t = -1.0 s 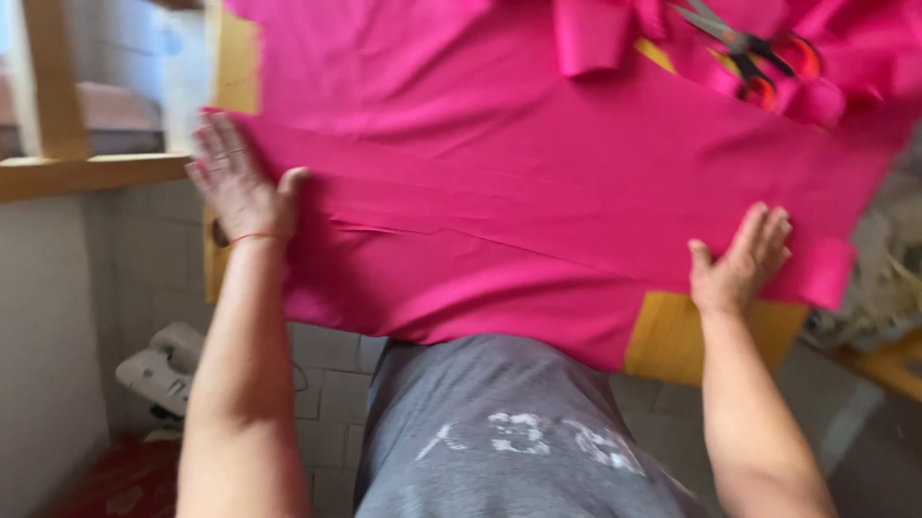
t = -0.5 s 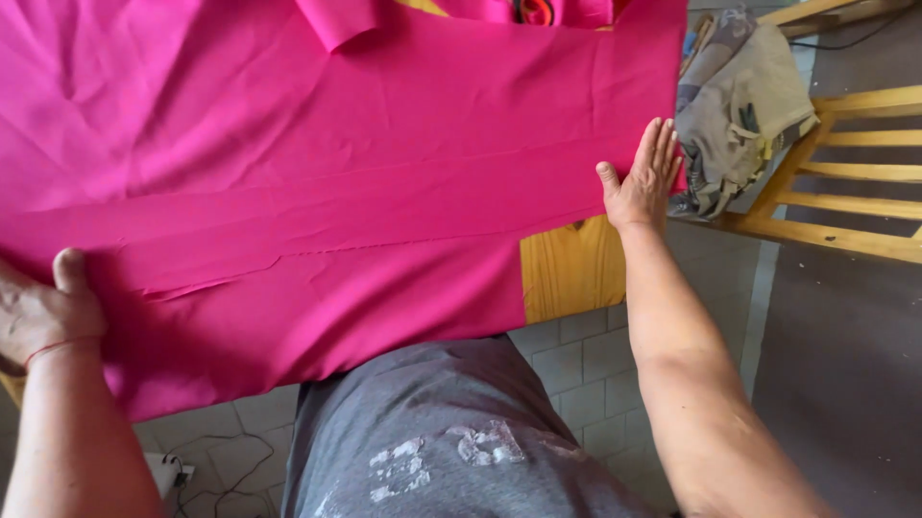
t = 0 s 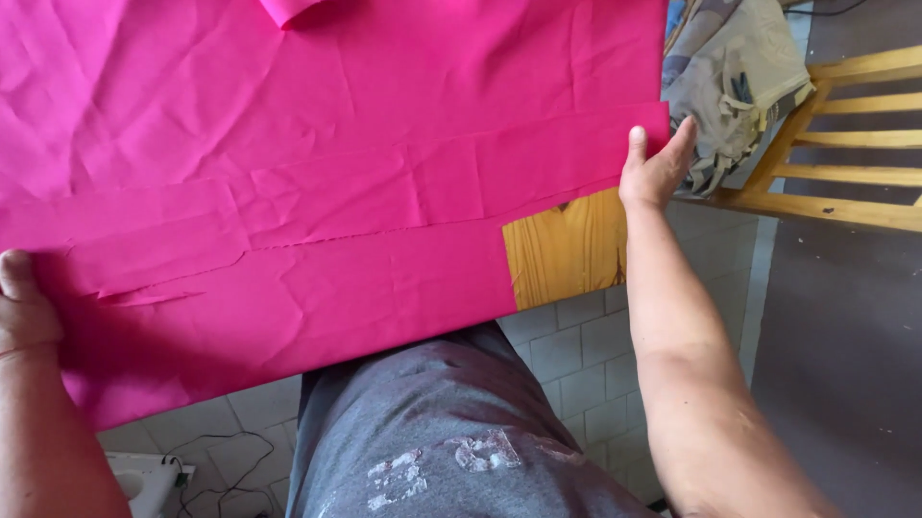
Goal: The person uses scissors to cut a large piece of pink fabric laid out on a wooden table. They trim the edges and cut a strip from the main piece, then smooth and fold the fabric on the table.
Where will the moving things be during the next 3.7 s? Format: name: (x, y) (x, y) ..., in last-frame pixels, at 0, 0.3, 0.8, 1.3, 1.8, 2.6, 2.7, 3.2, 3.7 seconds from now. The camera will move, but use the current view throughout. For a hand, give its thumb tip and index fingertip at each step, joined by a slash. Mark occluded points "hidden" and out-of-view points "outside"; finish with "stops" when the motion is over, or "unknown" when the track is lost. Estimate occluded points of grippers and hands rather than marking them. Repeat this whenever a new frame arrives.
long pink fabric strip: (323, 200) (322, 196) (337, 196) (342, 193) (344, 194) (336, 194) stops
left hand: (7, 240)/(23, 228) (20, 232)/(45, 214) (154, 270)/(139, 242) (127, 264)/(127, 274) (128, 260)/(121, 275) (166, 273)/(135, 241) (163, 268)/(139, 240) (228, 238)/(231, 227) (433, 221)/(432, 214)
right hand: (641, 125)/(695, 116) (655, 120)/(677, 123) (637, 166)/(636, 150) (664, 161)/(645, 141) (647, 163)/(643, 148) (644, 153)/(641, 152) (643, 154)/(640, 153) (649, 154)/(649, 160) (657, 148)/(663, 140)

